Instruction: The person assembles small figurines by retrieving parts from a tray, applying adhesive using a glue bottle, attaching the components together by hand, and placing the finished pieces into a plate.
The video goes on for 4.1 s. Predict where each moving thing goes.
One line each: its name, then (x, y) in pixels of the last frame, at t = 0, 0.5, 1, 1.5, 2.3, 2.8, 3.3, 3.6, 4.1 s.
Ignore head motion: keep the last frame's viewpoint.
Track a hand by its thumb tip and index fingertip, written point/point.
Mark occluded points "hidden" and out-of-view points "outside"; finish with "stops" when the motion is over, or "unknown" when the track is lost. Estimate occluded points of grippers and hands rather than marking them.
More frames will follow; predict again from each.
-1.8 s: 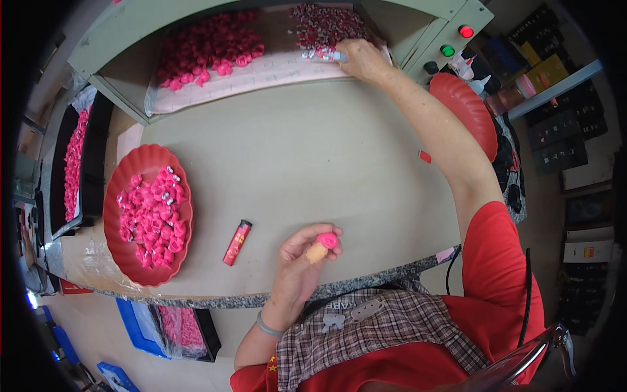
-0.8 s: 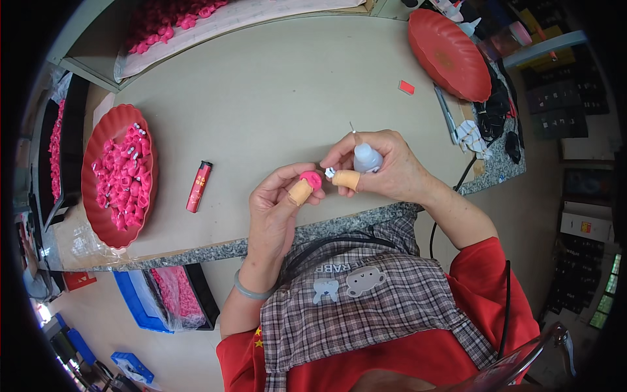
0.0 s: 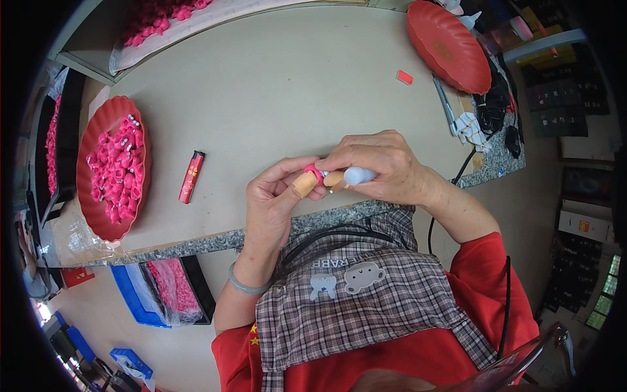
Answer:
pink figurine head: (312, 173) (314, 179) (318, 183) (320, 188) (312, 179) (307, 182) (312, 188) stops
small pink and white figurine body: (324, 174) (324, 181) (328, 185) (330, 191) (322, 183) (318, 181) (321, 186) stops
small glue bottle: (357, 176) (356, 173) (359, 189) (361, 194) (358, 190) (354, 190) (356, 185) stops
left hand: (310, 175)/(315, 159) (312, 180)/(317, 166) (319, 184)/(322, 171) (323, 189)/(325, 178) (316, 183)/(315, 168) (312, 186)/(308, 170) (315, 189)/(310, 177) stops
right hand: (332, 181)/(324, 165) (330, 189)/(321, 173) (334, 190)/(335, 181) (333, 201)/(342, 187) (333, 189)/(331, 176) (328, 189)/(325, 174) (326, 190)/(327, 178) (326, 190)/(332, 181) (325, 193)/(332, 183)

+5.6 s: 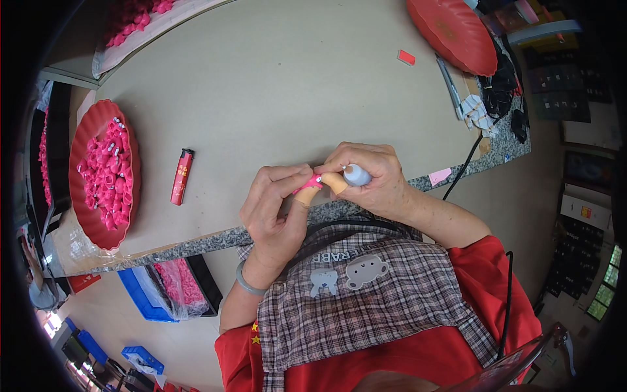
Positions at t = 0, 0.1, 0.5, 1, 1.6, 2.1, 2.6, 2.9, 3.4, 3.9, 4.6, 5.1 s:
pink figurine head: (312, 182) (311, 182) (306, 180) (298, 175) (295, 175) stops
small glue bottle: (356, 175) (355, 175) (356, 181) (353, 182) (348, 181) (348, 178) (342, 180) (341, 181) (340, 180) (340, 180) (339, 179) (334, 179)
left hand: (309, 182)/(308, 173) (309, 183)/(308, 173) (311, 186)/(305, 172) (294, 189)/(289, 161) (299, 194)/(291, 156) (291, 190)/(292, 149) (306, 190)/(297, 153) (305, 187)/(295, 153) (305, 184)/(294, 153) (307, 186)/(293, 152) (305, 186)/(293, 152) (294, 183)/(287, 153)
right hand: (321, 183)/(330, 175) (322, 183)/(330, 174) (321, 179)/(320, 168) (315, 185)/(314, 167) (309, 190)/(317, 169) (312, 184)/(309, 157) (314, 187)/(310, 161) (310, 187)/(313, 164) stops

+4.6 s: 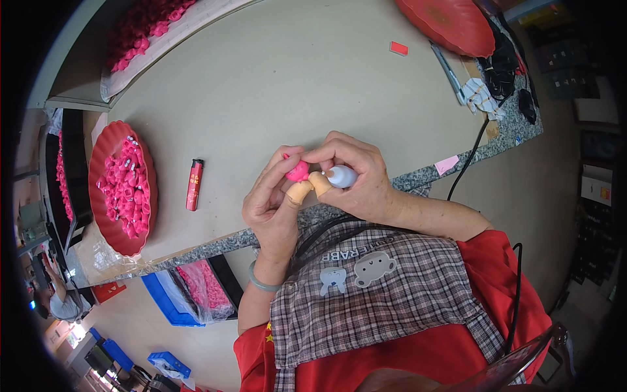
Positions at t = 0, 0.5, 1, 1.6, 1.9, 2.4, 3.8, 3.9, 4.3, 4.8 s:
pink figurine head: (298, 171) (298, 172) (285, 169) (287, 169) (300, 170) (289, 177) (294, 177) (294, 177) (307, 176) (329, 179)
small glue bottle: (340, 176) (335, 177) (310, 177) (318, 175) (344, 175) (360, 175) (416, 90) (433, 78) (477, 83) (479, 107)
white checked cloth: (480, 97) (480, 97) (480, 97) (480, 97) (480, 97) (480, 97) (480, 97) (480, 97) (469, 96) (442, 95)
left hand: (308, 186)/(294, 154) (298, 183)/(289, 156) (287, 180)/(270, 153) (288, 180)/(274, 148) (310, 183)/(287, 145) (289, 194)/(283, 158) (294, 193)/(284, 158) (294, 194)/(285, 159) (303, 193)/(297, 155) (322, 194)/(323, 157)
right hand: (313, 183)/(311, 164) (311, 185)/(310, 163) (296, 187)/(303, 166) (303, 184)/(308, 162) (316, 183)/(312, 162) (325, 182)/(320, 168) (402, 92)/(401, 80) (428, 79)/(427, 68) (476, 90)/(478, 82) (455, 102)/(458, 92)

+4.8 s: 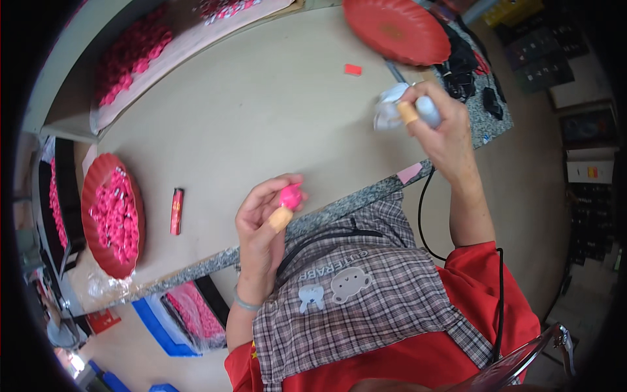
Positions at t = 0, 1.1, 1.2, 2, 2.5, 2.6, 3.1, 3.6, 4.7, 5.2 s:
pink figurine head: (290, 197) (295, 196) (295, 196) (300, 197) (295, 194) (297, 195) (284, 190) (269, 191) (266, 203) (265, 202)
small glue bottle: (427, 111) (323, 184) (323, 184) (322, 180) (322, 180) (318, 180) (340, 175) (450, 101) (321, 125) (316, 129)
white checked cloth: (390, 107) (301, 184) (300, 185) (309, 204) (306, 204) (309, 206) (303, 185) (403, 98) (408, 114) (408, 114)
left hand: (284, 211)/(284, 179) (300, 208)/(289, 180) (301, 207)/(290, 180) (304, 204)/(295, 181) (300, 201)/(291, 178) (302, 202)/(294, 180) (283, 202)/(277, 173) (261, 209)/(261, 171) (266, 219)/(256, 193) (272, 219)/(259, 185)
right hand: (403, 110)/(406, 101) (305, 195)/(301, 182) (305, 195)/(300, 181) (304, 190)/(298, 174) (300, 185)/(300, 169) (299, 186)/(299, 170) (307, 180)/(313, 164) (420, 95)/(423, 81) (316, 139)/(301, 116) (311, 142)/(296, 119)

